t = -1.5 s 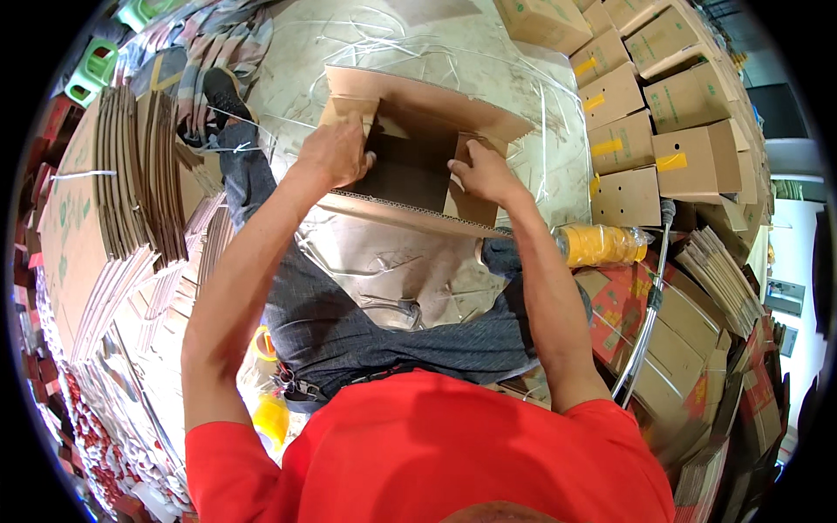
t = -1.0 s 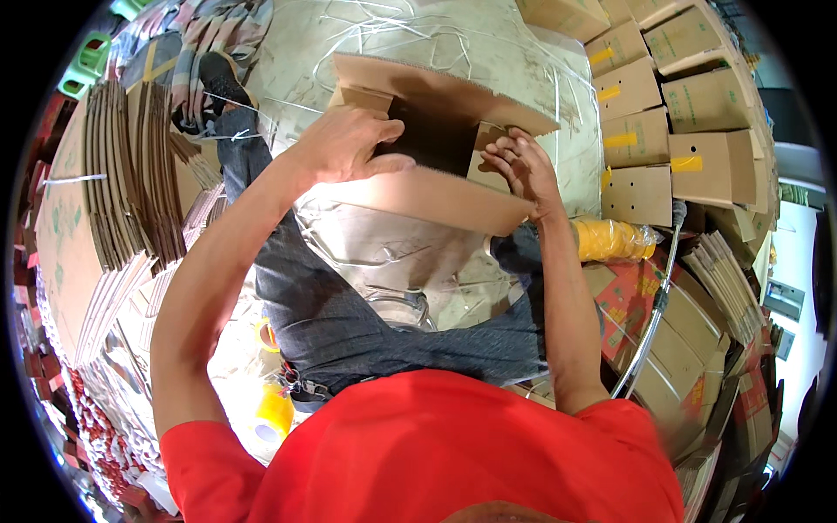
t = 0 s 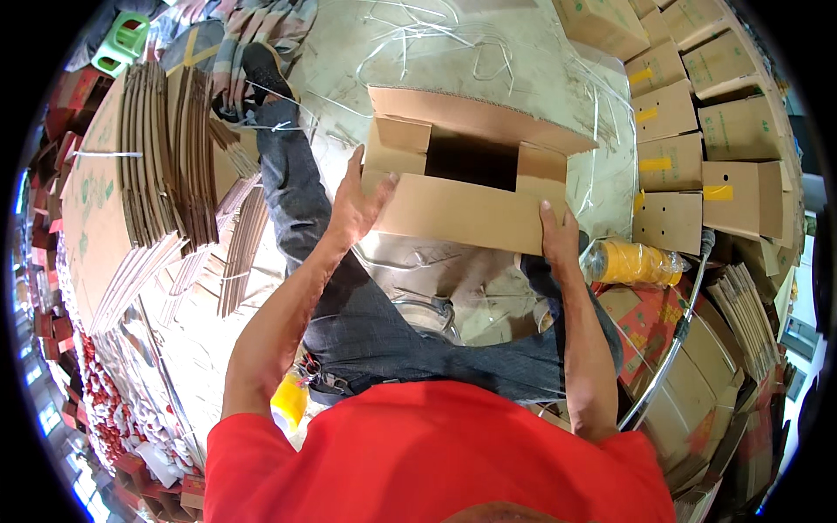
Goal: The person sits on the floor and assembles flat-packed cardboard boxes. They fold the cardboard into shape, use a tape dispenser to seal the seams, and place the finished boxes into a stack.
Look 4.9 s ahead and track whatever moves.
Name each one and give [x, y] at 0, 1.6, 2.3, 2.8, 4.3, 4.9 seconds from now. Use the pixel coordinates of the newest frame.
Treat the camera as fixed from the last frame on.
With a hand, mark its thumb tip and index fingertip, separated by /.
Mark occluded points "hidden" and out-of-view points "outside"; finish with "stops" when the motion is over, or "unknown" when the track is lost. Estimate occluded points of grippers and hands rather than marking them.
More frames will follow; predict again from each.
brown cardboard box with green print: [468, 173] [463, 161] [466, 162] [459, 177] [447, 189] [463, 175]
blue and orange tape dispenser: [293, 331] [293, 331] [293, 331] hidden hidden [306, 309]
left hand: [393, 177]/[364, 148] [411, 121]/[433, 111] [441, 108]/[457, 84] [477, 129]/[497, 114] [378, 171]/[372, 140] [313, 319]/[301, 313]
right hand: [544, 203]/[543, 197] [534, 195]/[537, 188] [533, 193]/[535, 186] [528, 199]/[532, 195] [554, 181]/[536, 184] [559, 174]/[546, 177]

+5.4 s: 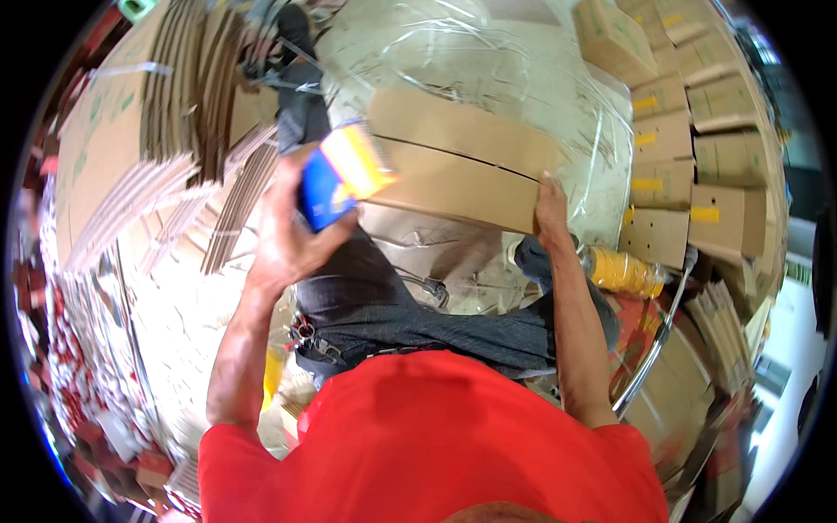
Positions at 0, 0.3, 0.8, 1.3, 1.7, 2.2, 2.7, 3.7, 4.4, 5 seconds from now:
brown cardboard box with green print: [458, 163] [445, 172] [483, 173] [480, 174] [482, 184] [477, 183] [476, 183] [494, 174] [495, 173] [501, 171]
blue and orange tape dispenser: [343, 174] [537, 154] [535, 153] [543, 159] [551, 163] [558, 170] [554, 168] [544, 173] stops
left hand: [352, 209]/[325, 152] [499, 177]/[521, 124] [490, 171]/[512, 125] [500, 174]/[524, 128] [505, 174]/[525, 128] [506, 169]/[517, 123] [503, 169]/[519, 124] [495, 179]/[539, 160] stops
right hand: [544, 173]/[527, 178] [532, 173]/[522, 172] [552, 169]/[550, 166] [548, 164]/[529, 161] [551, 162]/[532, 178] [545, 156]/[528, 172] [552, 153]/[532, 170] [575, 189]/[565, 201] [522, 189]/[512, 197] [554, 169]/[543, 161]

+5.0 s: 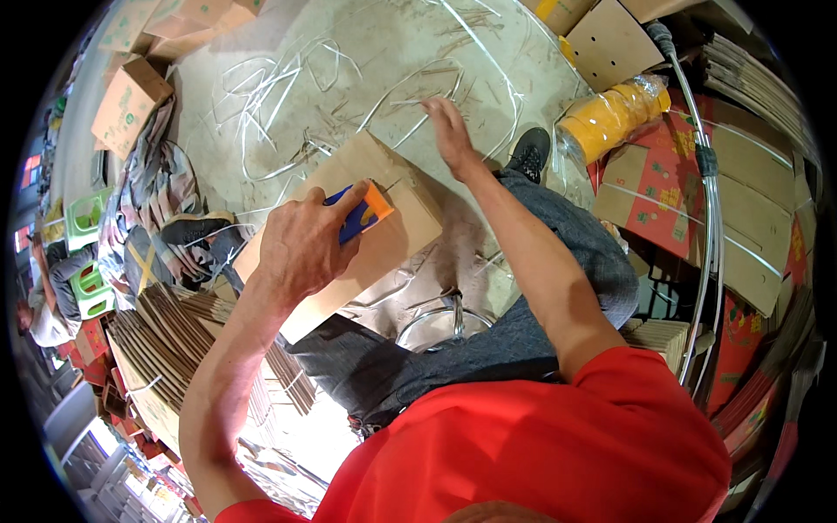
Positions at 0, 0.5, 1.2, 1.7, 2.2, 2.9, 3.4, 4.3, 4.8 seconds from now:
brown cardboard box with green print: [343, 235] [345, 235] [343, 233] [343, 226] [377, 184] [376, 202] [368, 179] [436, 150] [428, 145]
blue and orange tape dispenser: [358, 209] [366, 207] [368, 205] [260, 303] [252, 310] [373, 140] [310, 252] [341, 247] [317, 245]
left hand: [350, 236]/[361, 185] [356, 223]/[357, 196] [361, 207]/[363, 192] [256, 307]/[258, 284] [269, 318]/[249, 281] [387, 164]/[381, 97] [323, 257]/[317, 221] [374, 242]/[373, 243] [321, 242]/[301, 236]
right hand: [431, 115]/[422, 113] [402, 148]/[410, 136] [392, 164]/[405, 171] [399, 160]/[410, 170] [443, 108]/[447, 129] [434, 169]/[438, 99] [453, 125]/[453, 83] [475, 79]/[504, 53] [473, 74]/[503, 50]

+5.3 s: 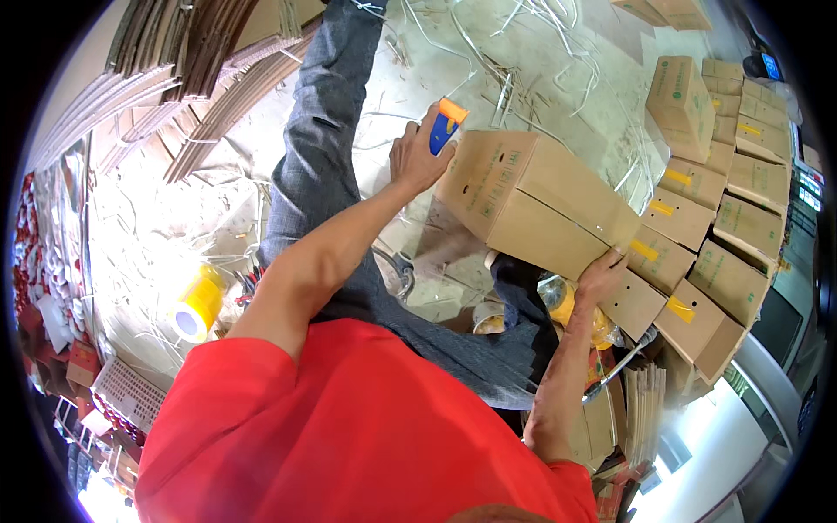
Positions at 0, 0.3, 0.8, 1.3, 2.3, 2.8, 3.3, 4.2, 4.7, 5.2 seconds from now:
brown cardboard box with green print: [539, 203] [538, 198] [548, 199] [551, 211] [534, 230] [540, 234] [626, 197] hidden hidden hidden
blue and orange tape dispenser: [445, 127] [439, 139] [238, 150] [253, 185] [249, 202] stops
left hand: [447, 146]/[432, 105] [437, 165]/[428, 121] [280, 159]/[245, 131] [268, 188]/[252, 168] [462, 169]/[446, 156] [477, 190]/[460, 172] [602, 251]/[611, 180] [290, 56]/outside [151, 59]/[122, 21] [130, 103]/[115, 82]
right hand: [619, 246]/[628, 252] [622, 248]/[627, 253] [627, 257]/[629, 258] [617, 284]/[621, 282] [617, 280]/[609, 279] [608, 295]/[591, 298] [615, 263]/[615, 254] [579, 222]/[582, 209] [560, 196]/[563, 181] [558, 203]/[564, 188]

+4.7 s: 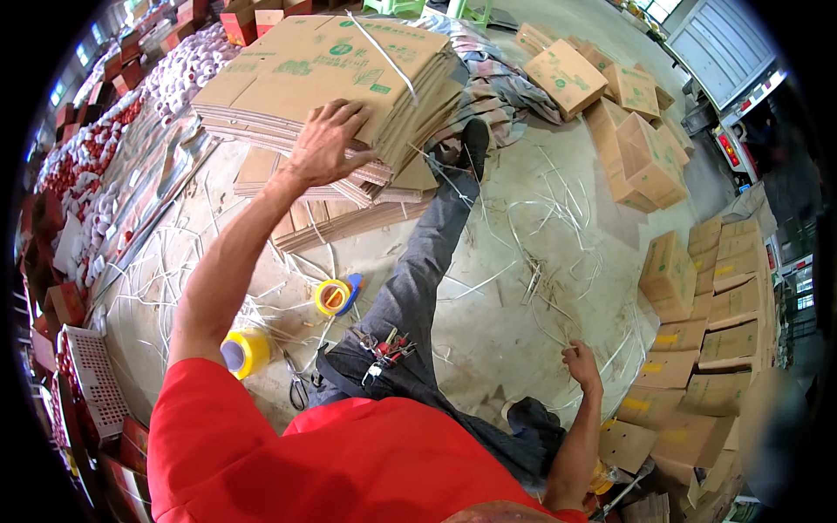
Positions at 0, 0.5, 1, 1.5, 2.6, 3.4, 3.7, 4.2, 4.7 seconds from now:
brown cardboard box with green print: [320, 72] [336, 89] [496, 204] [558, 336] [560, 353] [540, 326] [548, 321] [543, 323] [551, 323]
left hand: [369, 151]/[367, 107] [387, 169]/[394, 152] [579, 410]/[589, 400] [541, 259]/[553, 242] [525, 311]/[510, 301] [521, 262]/[521, 249] [534, 278]/[537, 269] [519, 341]/[517, 310] [541, 315]/[537, 291]
right hand: [568, 350]/[571, 342] [566, 356]/[571, 346] [568, 343]/[581, 323] [629, 386]/[626, 381] [619, 382]/[619, 377] [589, 380]/[597, 379] [581, 361]/[597, 361] [572, 354]/[571, 348] [578, 371]/[588, 373]

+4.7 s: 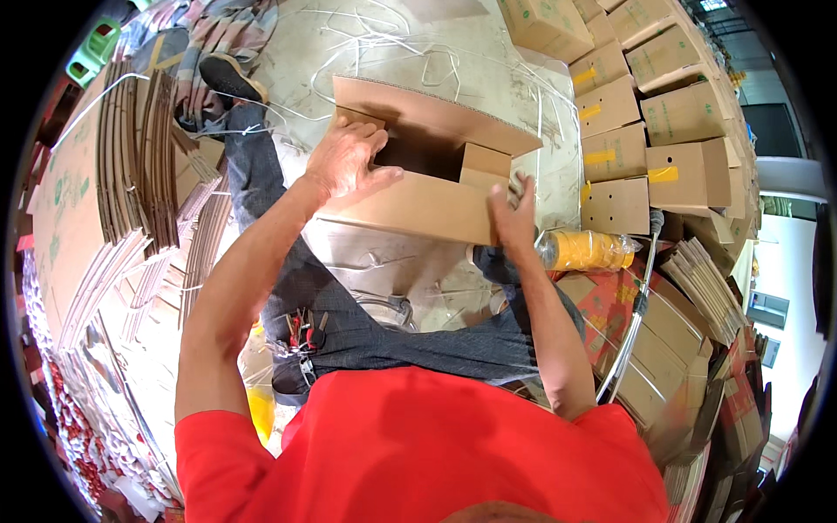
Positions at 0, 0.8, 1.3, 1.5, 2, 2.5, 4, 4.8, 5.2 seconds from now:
brown cardboard box with green print: [425, 163] [414, 177] [416, 178] [417, 177] [413, 179] [425, 181] [416, 183] [397, 185] [382, 198]
blue and orange tape dispenser: hidden hidden hidden hidden hidden hidden [231, 325] [213, 288] [431, 179]
left hand: [400, 172]/[376, 150] [341, 177]/[320, 152] [352, 181]/[332, 149] [353, 179]/[332, 148] [350, 174]/[323, 139] [474, 126]/[485, 115] [255, 276]/[245, 272] [242, 288]/[214, 291] [408, 209]/[402, 157]
right hand: [501, 185]/[517, 175] [492, 197]/[489, 192] [510, 154]/[510, 157] [538, 153]/[536, 159] [480, 198]/[490, 186] [482, 196]/[486, 190] [511, 178]/[495, 182] [496, 181]/[485, 179] [473, 184]/[460, 189]

